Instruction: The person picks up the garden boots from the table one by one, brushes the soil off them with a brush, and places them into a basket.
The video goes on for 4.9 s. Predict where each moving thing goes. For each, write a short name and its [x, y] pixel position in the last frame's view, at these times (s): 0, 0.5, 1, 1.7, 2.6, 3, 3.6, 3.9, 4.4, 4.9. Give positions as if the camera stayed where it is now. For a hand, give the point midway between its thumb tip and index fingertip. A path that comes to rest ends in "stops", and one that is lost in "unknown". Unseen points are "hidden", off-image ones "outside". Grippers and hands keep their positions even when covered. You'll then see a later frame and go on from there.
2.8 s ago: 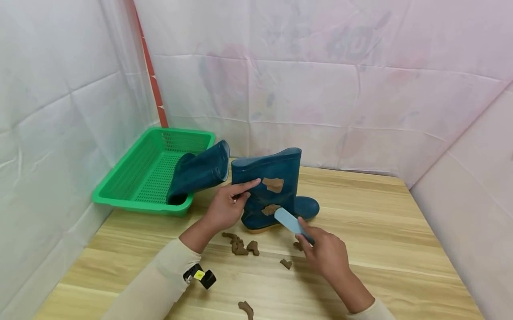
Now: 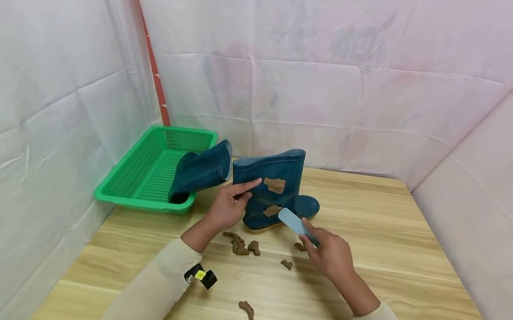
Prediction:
light blue scrubbing brush: [297, 227] [287, 225] [279, 230] [281, 232] [279, 230] [303, 227] [297, 230] [297, 224] [293, 207] [298, 205]
right hand: [306, 231] [297, 229] [288, 235] [290, 235] [291, 234] [313, 232] [307, 234] [307, 229] [303, 211] [306, 211]

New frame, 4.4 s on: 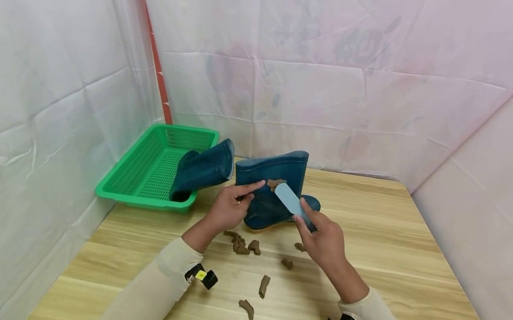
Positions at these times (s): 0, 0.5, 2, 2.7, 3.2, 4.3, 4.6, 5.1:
light blue scrubbing brush: [295, 207] [300, 205] [297, 205] [295, 206] [296, 214] [290, 210] [287, 222] [293, 212]
right hand: [304, 211] [308, 211] [306, 210] [304, 212] [305, 216] [300, 215] [296, 225] [302, 217]

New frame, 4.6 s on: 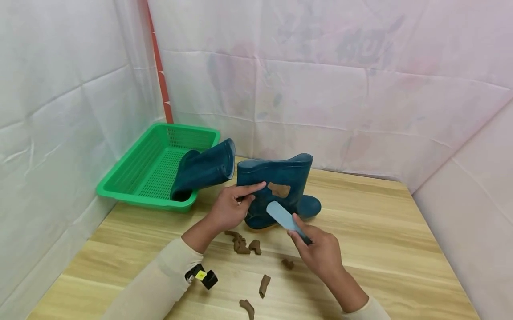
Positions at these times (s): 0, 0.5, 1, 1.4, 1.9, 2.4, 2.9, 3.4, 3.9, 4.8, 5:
light blue scrubbing brush: [289, 222] [294, 212] [295, 215] [291, 216] [305, 206] [295, 218] [293, 213] [302, 204] [289, 217] [298, 207] [293, 200]
right hand: [297, 225] [303, 218] [304, 221] [301, 222] [311, 213] [304, 222] [301, 220] [310, 211] [298, 222] [305, 213] [303, 208]

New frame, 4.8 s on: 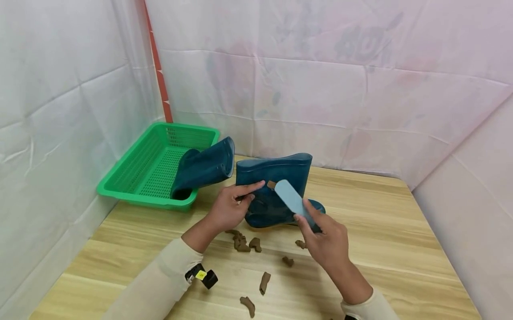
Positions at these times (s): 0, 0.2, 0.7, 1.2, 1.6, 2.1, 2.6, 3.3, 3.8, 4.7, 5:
light blue scrubbing brush: [297, 204] [293, 198] [294, 207] [290, 214] [292, 202] [303, 207] [293, 218] [289, 214] [287, 204] [300, 223] [308, 230]
right hand: [305, 210] [302, 206] [303, 212] [299, 220] [301, 208] [311, 213] [301, 220] [298, 218] [297, 209] [310, 228] [317, 235]

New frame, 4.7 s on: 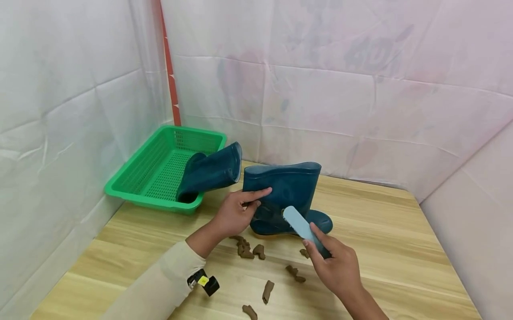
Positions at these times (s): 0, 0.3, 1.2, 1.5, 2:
dark teal rubber boot: [285, 200] [284, 200] [282, 198] [284, 184] [288, 167]
light blue scrubbing brush: [305, 231] [314, 238] [326, 254] [324, 257] [324, 258]
left hand: [271, 198] [271, 197] [272, 190] [273, 178] [273, 153]
right hand: [315, 237] [323, 244] [334, 259] [333, 262] [332, 265]

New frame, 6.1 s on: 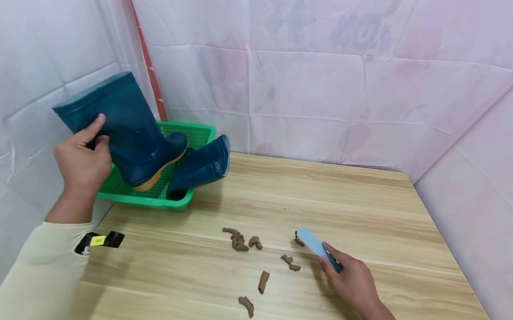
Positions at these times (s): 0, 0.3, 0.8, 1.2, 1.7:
dark teal rubber boot: [127, 133] [124, 135] [127, 146] [132, 152] [126, 155]
left hand: [101, 123] [98, 126] [106, 137] [114, 145] [113, 152]

